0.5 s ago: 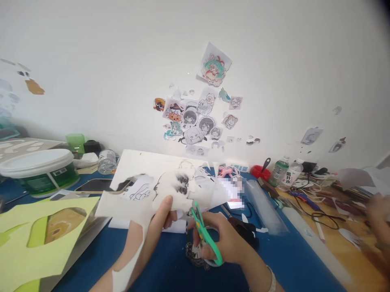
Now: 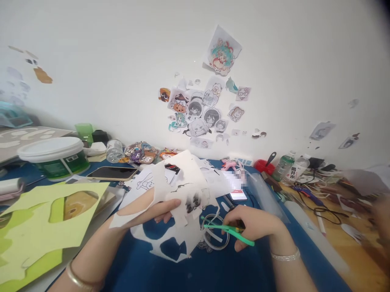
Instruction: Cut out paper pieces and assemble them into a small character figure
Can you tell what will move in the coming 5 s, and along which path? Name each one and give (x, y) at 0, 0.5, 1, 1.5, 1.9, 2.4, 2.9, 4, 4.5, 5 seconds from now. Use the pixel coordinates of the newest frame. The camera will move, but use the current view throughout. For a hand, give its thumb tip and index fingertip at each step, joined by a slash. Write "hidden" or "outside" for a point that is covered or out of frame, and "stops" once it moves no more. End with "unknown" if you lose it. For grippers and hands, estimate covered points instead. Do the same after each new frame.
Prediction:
green scissors: (230, 231) (213, 251) (209, 257) (204, 256) (203, 255) (202, 255) (201, 255) (213, 233) (224, 207) (226, 214)
white paper sheet with character drawing: (188, 201) (196, 227) (193, 232) (191, 230) (191, 230) (189, 228) (189, 229) (186, 204) (181, 181) (184, 181)
left hand: (180, 201)/(162, 223) (185, 224)/(170, 243) (183, 228)/(168, 242) (183, 227)/(168, 240) (182, 227)/(170, 242) (184, 224)/(167, 241) (182, 224)/(165, 239) (179, 201)/(164, 226) (175, 185)/(165, 208) (175, 185)/(166, 211)
right hand: (234, 255)/(228, 236) (224, 272)/(210, 266) (222, 283)/(207, 276) (220, 283)/(203, 263) (219, 289)/(205, 274) (212, 285)/(199, 272) (215, 289)/(196, 271) (218, 259)/(205, 241) (221, 231)/(216, 216) (229, 237)/(223, 223)

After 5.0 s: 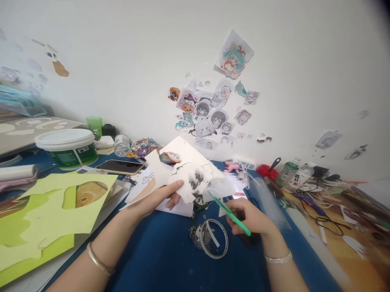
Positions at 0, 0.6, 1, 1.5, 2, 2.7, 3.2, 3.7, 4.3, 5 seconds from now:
green scissors: (230, 214) (235, 220) (254, 212) (227, 224) (229, 224) (222, 216) (229, 217) (226, 216) (221, 214) (217, 214)
white paper sheet with character drawing: (191, 178) (195, 183) (190, 175) (197, 180) (195, 178) (201, 186) (201, 187) (202, 188) stops
left hand: (183, 182)/(173, 205) (187, 185)/(177, 211) (179, 180)/(165, 208) (189, 184)/(182, 210) (188, 181)/(182, 207) (196, 189)/(188, 214) (196, 188)/(188, 213) (199, 192)/(190, 216) (198, 192)/(188, 215) (198, 194)/(186, 216)
right hand: (233, 236)/(226, 223) (252, 244)/(221, 233) (264, 231)/(233, 228) (224, 237)/(208, 221) (223, 233)/(210, 219) (224, 234)/(206, 223) (224, 234)/(205, 228) unknown

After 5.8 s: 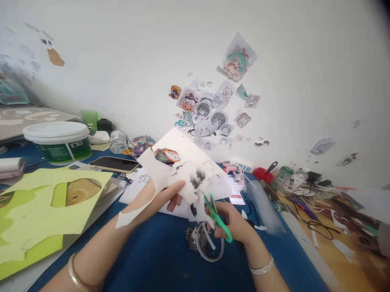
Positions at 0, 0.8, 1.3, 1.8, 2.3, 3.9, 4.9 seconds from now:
green scissors: (218, 217) (221, 196) (227, 196) (221, 202) (210, 210) (205, 210) (204, 217)
white paper sheet with character drawing: (191, 177) (185, 166) (199, 188) (198, 187) (186, 175) (187, 186) (187, 186)
left hand: (186, 181)/(178, 207) (178, 173)/(173, 197) (195, 194)/(188, 219) unknown
right hand: (214, 233)/(204, 218) (215, 199)/(216, 191) (214, 199)/(217, 193) (210, 203)/(214, 199) (198, 225)/(197, 209) (193, 222)/(196, 214) (191, 230)/(193, 220)

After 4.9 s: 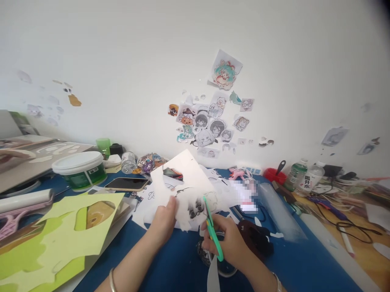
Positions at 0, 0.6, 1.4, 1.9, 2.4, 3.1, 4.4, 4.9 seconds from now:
green scissors: (211, 228) (212, 227) (213, 224) (215, 223) (216, 221) (221, 221) stops
white paper sheet with character drawing: (192, 199) (193, 199) (194, 199) (195, 200) (196, 200) (199, 204) (199, 207) (199, 211)
right hand: (200, 243)/(202, 233) (202, 243)/(200, 232) (203, 236)/(203, 233) (207, 236)/(202, 230) (207, 235)/(204, 232) (221, 231)/(205, 231) (213, 235)/(202, 219) (212, 239)/(206, 228)

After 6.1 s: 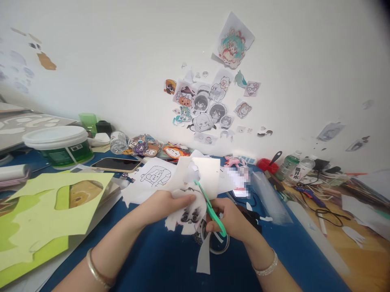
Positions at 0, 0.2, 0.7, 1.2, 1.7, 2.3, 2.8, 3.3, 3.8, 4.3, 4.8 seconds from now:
green scissors: (211, 210) (209, 211) (207, 217) (207, 220) (207, 221) (209, 220) (207, 217) (208, 216) (207, 217) (206, 217) (206, 220)
white paper sheet with character drawing: (190, 203) (188, 204) (184, 215) (183, 218) (182, 222) (185, 219) (183, 216) (185, 213) (184, 217) (185, 216) (183, 220)
left hand: (195, 195)/(179, 213) (195, 197)/(177, 214) (194, 207)/(175, 216) (194, 211)/(181, 218) (195, 215)/(187, 219) (197, 202)/(182, 205) (193, 202)/(185, 203) (195, 206)/(193, 212) (195, 209)/(190, 216) (194, 209)/(190, 214) (194, 213)/(187, 219)
right hand: (206, 231)/(201, 221) (204, 233)/(202, 225) (204, 242)/(205, 233) (205, 244)/(204, 233) (202, 246)/(204, 234) (200, 242)/(201, 228) (198, 237)/(198, 221) (205, 238)/(199, 228) (202, 242)/(199, 228) (202, 238)/(191, 221) (203, 241)/(189, 222)

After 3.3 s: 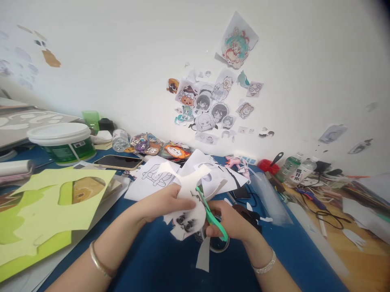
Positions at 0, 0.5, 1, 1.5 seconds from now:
left hand: (197, 204)/(194, 210) (197, 208)/(191, 214) (196, 208)/(191, 213) (195, 212)/(189, 217)
right hand: (206, 236)/(200, 226) (203, 240)/(200, 227) (203, 236)/(192, 219) (204, 239)/(190, 220)

